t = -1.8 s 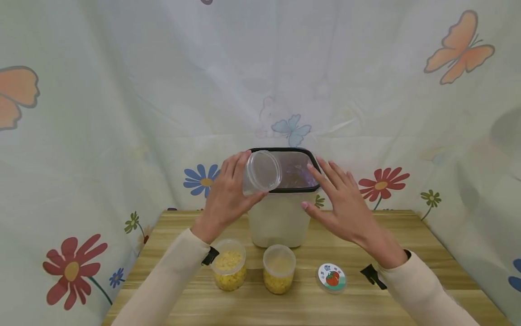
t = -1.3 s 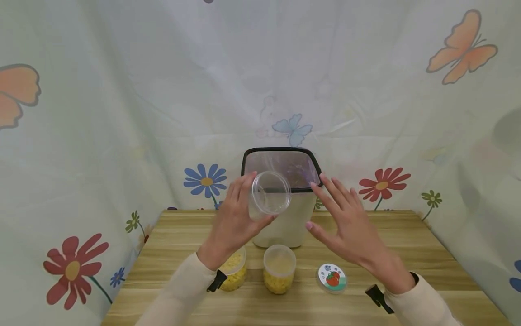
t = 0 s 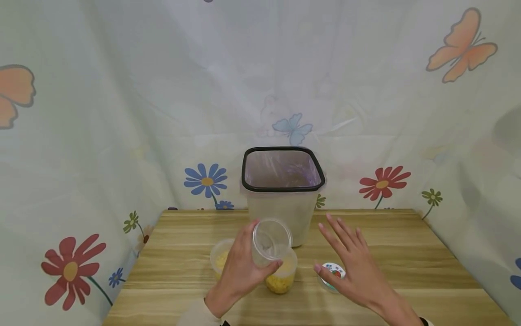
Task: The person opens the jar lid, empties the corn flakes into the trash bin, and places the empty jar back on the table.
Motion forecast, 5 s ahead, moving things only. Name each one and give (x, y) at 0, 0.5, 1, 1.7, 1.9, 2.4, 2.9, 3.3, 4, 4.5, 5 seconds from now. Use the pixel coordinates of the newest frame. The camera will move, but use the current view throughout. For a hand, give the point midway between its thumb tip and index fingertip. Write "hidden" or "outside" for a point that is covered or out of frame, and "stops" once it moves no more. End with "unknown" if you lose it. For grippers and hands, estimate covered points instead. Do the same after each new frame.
empty clear plastic jar: (269, 243) (278, 260) (294, 267) (318, 270) (323, 273) (328, 277) (329, 278) (329, 278) (333, 275) stops
white lid with strawberry print: (331, 273) (331, 273) (331, 273) (331, 273) (331, 273) (331, 273) (332, 274) (333, 271) (337, 267) (340, 266) (339, 263)
left hand: (274, 238) (283, 256) (299, 262) (322, 264) (327, 267) (332, 271) (330, 273) (330, 273) (334, 271) (339, 277) (338, 274)
right hand: (319, 243) (324, 253) (332, 258) (350, 264) (355, 264) (362, 266) (360, 266) (357, 266) stops

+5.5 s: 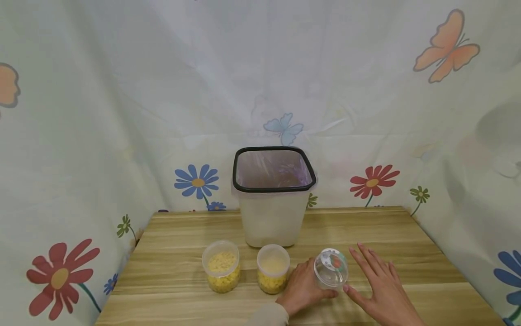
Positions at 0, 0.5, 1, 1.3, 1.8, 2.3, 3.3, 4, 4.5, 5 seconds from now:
left hand: (331, 272) (329, 272) (327, 275) (328, 282) (327, 276) (328, 270) (332, 255) (316, 247) (299, 246) (287, 245)
right hand: (346, 263) (346, 264) (345, 264) (346, 265) (346, 264) (346, 263) (350, 252) (336, 249) (320, 249) (311, 248)

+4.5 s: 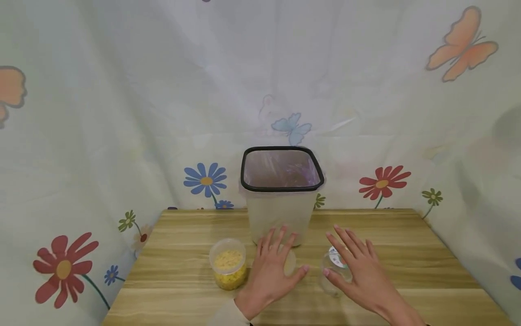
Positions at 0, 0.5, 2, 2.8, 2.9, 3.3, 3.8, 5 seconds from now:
small jar of corn flakes: (288, 267) (288, 267) (282, 269) (280, 268) (280, 267) (281, 266) (279, 259) (276, 249)
translucent plastic lid: (289, 261) (289, 261) (281, 258) (280, 257) (280, 257) (282, 256) (282, 250) (286, 242)
left hand: (305, 246) (294, 245) (283, 253) (283, 261) (284, 260) (286, 260) (284, 252) (284, 242)
right hand: (327, 249) (318, 248) (312, 248) (310, 248) (309, 248) (305, 242) (303, 237) (285, 231)

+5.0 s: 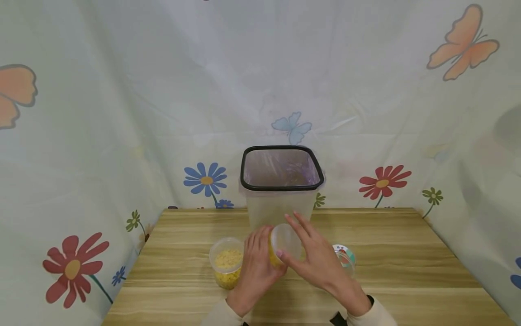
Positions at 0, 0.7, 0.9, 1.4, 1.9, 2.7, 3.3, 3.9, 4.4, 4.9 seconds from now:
right hand: (285, 231) (284, 233) (283, 235) (283, 239) (284, 250) (288, 230) (286, 236) (287, 251) (286, 237) (287, 230)

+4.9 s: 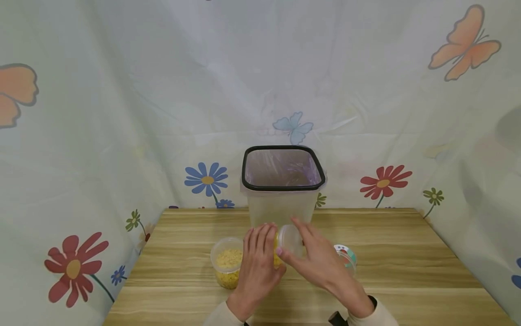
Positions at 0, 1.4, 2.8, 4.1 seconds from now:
right hand: (288, 230) (283, 235) (284, 253) (284, 238)

